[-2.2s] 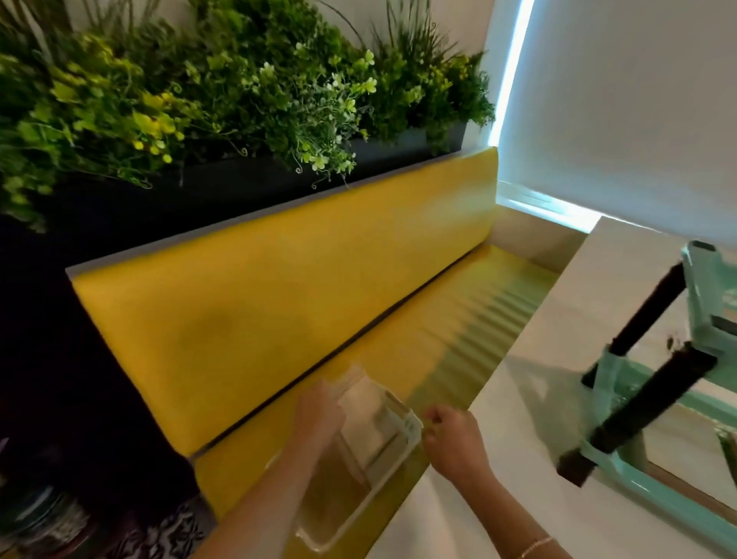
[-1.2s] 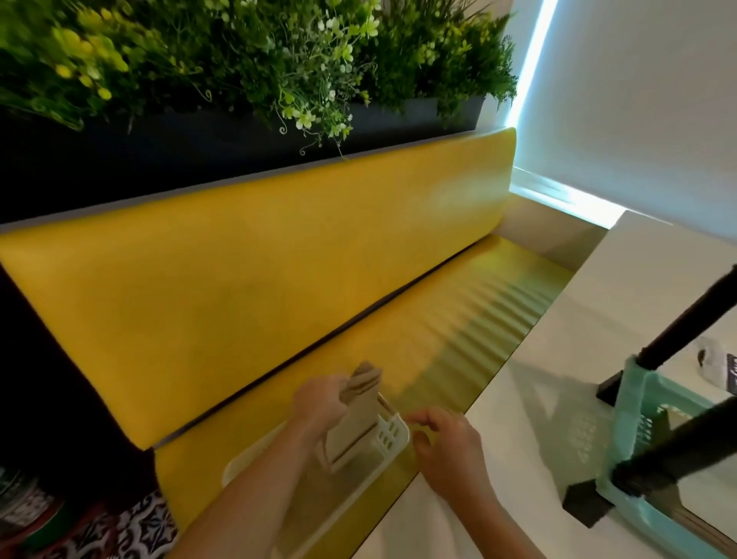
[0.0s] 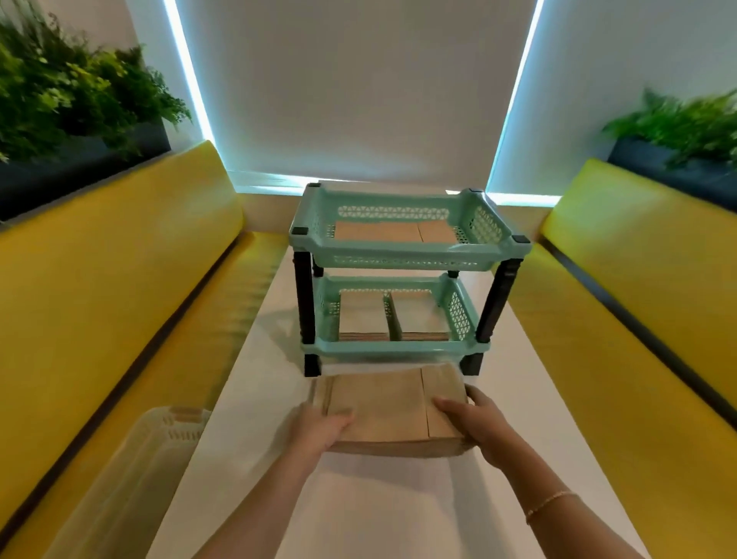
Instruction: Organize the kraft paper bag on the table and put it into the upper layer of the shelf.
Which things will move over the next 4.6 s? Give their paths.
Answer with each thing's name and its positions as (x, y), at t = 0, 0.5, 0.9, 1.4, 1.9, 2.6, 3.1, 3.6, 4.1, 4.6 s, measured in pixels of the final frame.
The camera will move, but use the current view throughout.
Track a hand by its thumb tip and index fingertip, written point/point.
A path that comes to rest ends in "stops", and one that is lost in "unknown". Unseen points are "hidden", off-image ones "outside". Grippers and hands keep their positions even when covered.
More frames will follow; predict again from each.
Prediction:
thick stack of kraft paper bags: (389, 409) (389, 407) (385, 410) (384, 423) (393, 388) stops
thin bundle of kraft paper bags: hidden hidden (392, 399) (392, 397) (411, 457) (410, 456) (427, 296) (402, 215) (396, 235) (406, 200)
flat pile of kraft paper bags: (395, 233) (395, 233) (395, 233) (395, 233) (395, 233) (395, 233) (395, 233) (395, 233) (401, 216) (408, 198)
left hand: (358, 407)/(328, 409) (365, 408)/(326, 402) (366, 415)/(324, 405) (364, 415)/(317, 401) (390, 454)/(369, 417) (384, 475)/(375, 447) (383, 310)/(370, 295) (352, 201)/(339, 191) (358, 245)/(348, 237) (375, 188)/(345, 177)
right hand: (433, 395)/(450, 383) (427, 390)/(458, 362) (443, 387)/(448, 356) (436, 394)/(445, 355) (465, 460)/(463, 445) (465, 461)/(464, 444) (497, 291)/(502, 265) (453, 199)/(452, 202) (426, 234)/(439, 236) (441, 200)/(445, 187)

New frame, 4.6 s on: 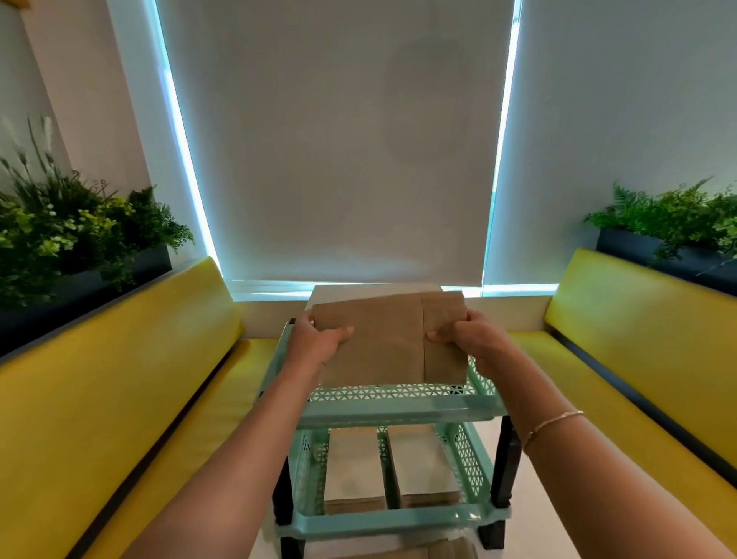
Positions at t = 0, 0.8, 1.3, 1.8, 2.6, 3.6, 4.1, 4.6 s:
thick stack of kraft paper bags: (415, 551) (415, 551) (415, 551) (415, 551) outside outside stops
thin bundle of kraft paper bags: (389, 340) (391, 354) (386, 372) stops
flat pile of kraft paper bags: (389, 342) (391, 357) (387, 377) hidden hidden hidden hidden hidden
left hand: (355, 330)/(323, 316) (321, 367)/(335, 369) (329, 367)/(314, 359) (348, 351)/(340, 337) outside outside outside outside
right hand: (426, 339)/(430, 321) (449, 358)/(444, 358) (448, 351)/(451, 358) (437, 339)/(436, 320) outside outside outside outside

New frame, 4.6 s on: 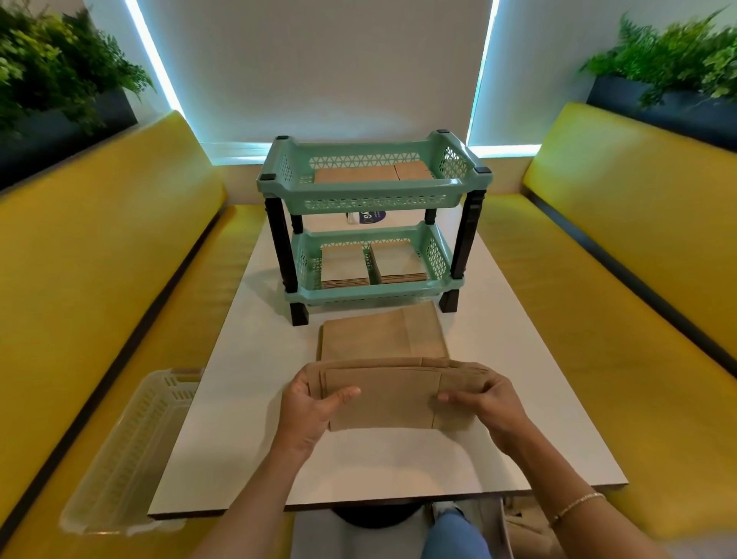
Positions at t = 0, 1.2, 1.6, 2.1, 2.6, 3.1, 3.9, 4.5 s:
thin bundle of kraft paper bags: (394, 394) (391, 381) (392, 391) (390, 382) (394, 374) (393, 360) (416, 356) (405, 381)
left hand: (357, 392)/(341, 366) (327, 383)/(310, 380) (338, 382)/(327, 372) (344, 374)/(321, 378) (378, 375)/(347, 340) (358, 358)/(353, 328) (369, 387)/(380, 358) (376, 394)/(363, 368)
right hand: (432, 399)/(441, 373) (488, 353)/(467, 347) (474, 350)/(454, 347) (444, 351)/(438, 353) (426, 390)/(430, 363) (447, 365)/(440, 355) (445, 351)/(455, 331) (446, 395)/(442, 372)

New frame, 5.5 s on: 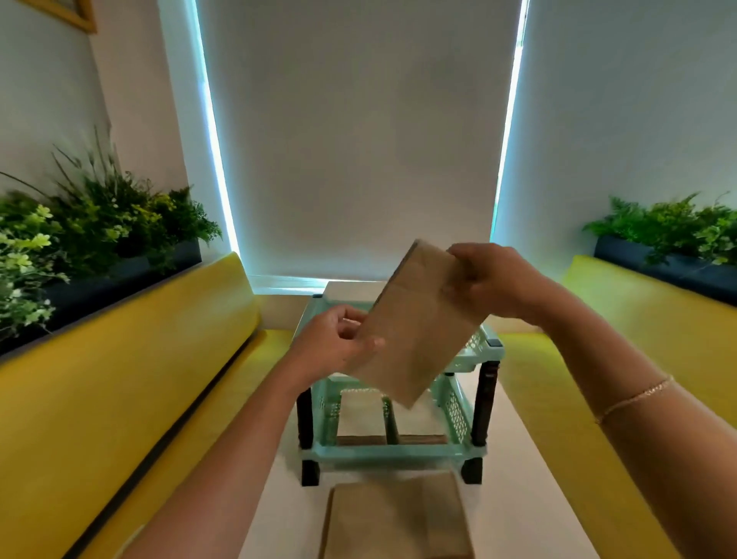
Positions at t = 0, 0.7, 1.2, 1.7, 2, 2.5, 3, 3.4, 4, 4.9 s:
thick stack of kraft paper bags: (395, 520) (395, 520) (395, 520) (395, 520) (395, 520) (392, 522) (391, 544) (395, 505) stops
thin bundle of kraft paper bags: (417, 323) (390, 321) (389, 329) stops
thin bundle of kraft paper bags: hidden hidden hidden hidden hidden (398, 510) (395, 502) (410, 554) outside (422, 549)
left hand: (385, 342)/(373, 321) (353, 316)/(334, 314) (354, 332)/(346, 334) (380, 304)/(363, 288) (421, 432)/(413, 421) (395, 545)/(370, 516) (398, 542)/(364, 499) (364, 551)/(353, 512) outside outside/(384, 542)
right hand: (452, 286)/(442, 279) (436, 312)/(434, 315) (434, 327)/(434, 330) (428, 308)/(436, 293) (450, 435)/(452, 426) (441, 520)/(452, 515) (434, 512)/(434, 496) outside/(462, 547) outside (444, 549)/(451, 521)

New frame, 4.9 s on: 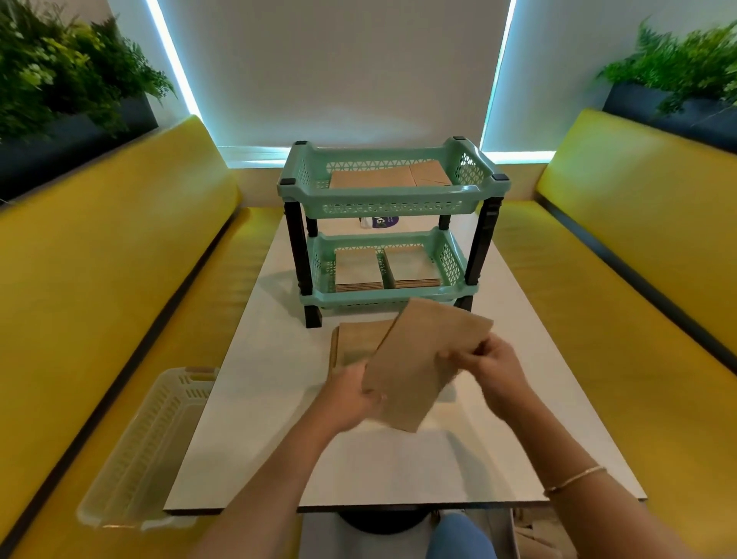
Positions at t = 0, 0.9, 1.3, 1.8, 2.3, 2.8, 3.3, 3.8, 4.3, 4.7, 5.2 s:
thick stack of kraft paper bags: (355, 343) (355, 343) (355, 343) (355, 343) (355, 343) (355, 343) (355, 343) (355, 343) (395, 333) (389, 335) (383, 339)
thin bundle of kraft paper bags: (420, 361) (410, 390) (421, 338) (431, 234) (398, 111) (387, 172) stops
left hand: (386, 387)/(386, 359) (378, 409)/(366, 383) (377, 331)/(385, 320) (405, 234)/(398, 207) (345, 117)/(340, 108) (338, 167)/(329, 169) (348, 176)/(332, 176) (395, 143)/(389, 136) (394, 362)/(373, 345) stops
right hand: (440, 358)/(448, 338) (446, 393)/(447, 371) (382, 283)/(367, 227) (424, 168)/(405, 175) (445, 105)/(446, 103) (436, 158)/(441, 157) (433, 170)/(439, 171) (435, 146)/(437, 132) (431, 341)/(447, 344) (429, 341)/(435, 330) (417, 331)/(415, 316)

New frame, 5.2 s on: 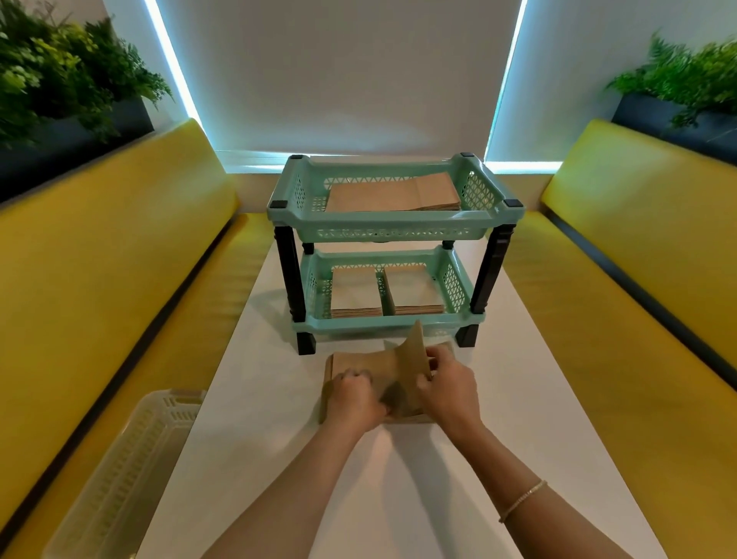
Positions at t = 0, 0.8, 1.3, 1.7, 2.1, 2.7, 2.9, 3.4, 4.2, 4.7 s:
thin bundle of kraft paper bags: (394, 371) (403, 420) (401, 433) (399, 400) (405, 406) (404, 438) (399, 429) (409, 420) (430, 140) (395, 170)
left hand: (388, 397)/(367, 372) (362, 423)/(343, 393) (370, 455)/(354, 424) (369, 386)/(354, 376) (386, 448)/(378, 420) (367, 444)/(355, 418) (366, 440)/(354, 408) (367, 426)/(360, 397) (379, 211)/(368, 191) (341, 153)/(333, 155)
right hand: (418, 368)/(416, 350) (458, 432)/(453, 403) (447, 434)/(450, 409) (448, 439)/(452, 424) (416, 431)/(419, 407) (448, 454)/(440, 436) (445, 442)/(436, 420) (423, 377)/(429, 328) (490, 87)/(477, 66) (450, 167)/(451, 169)

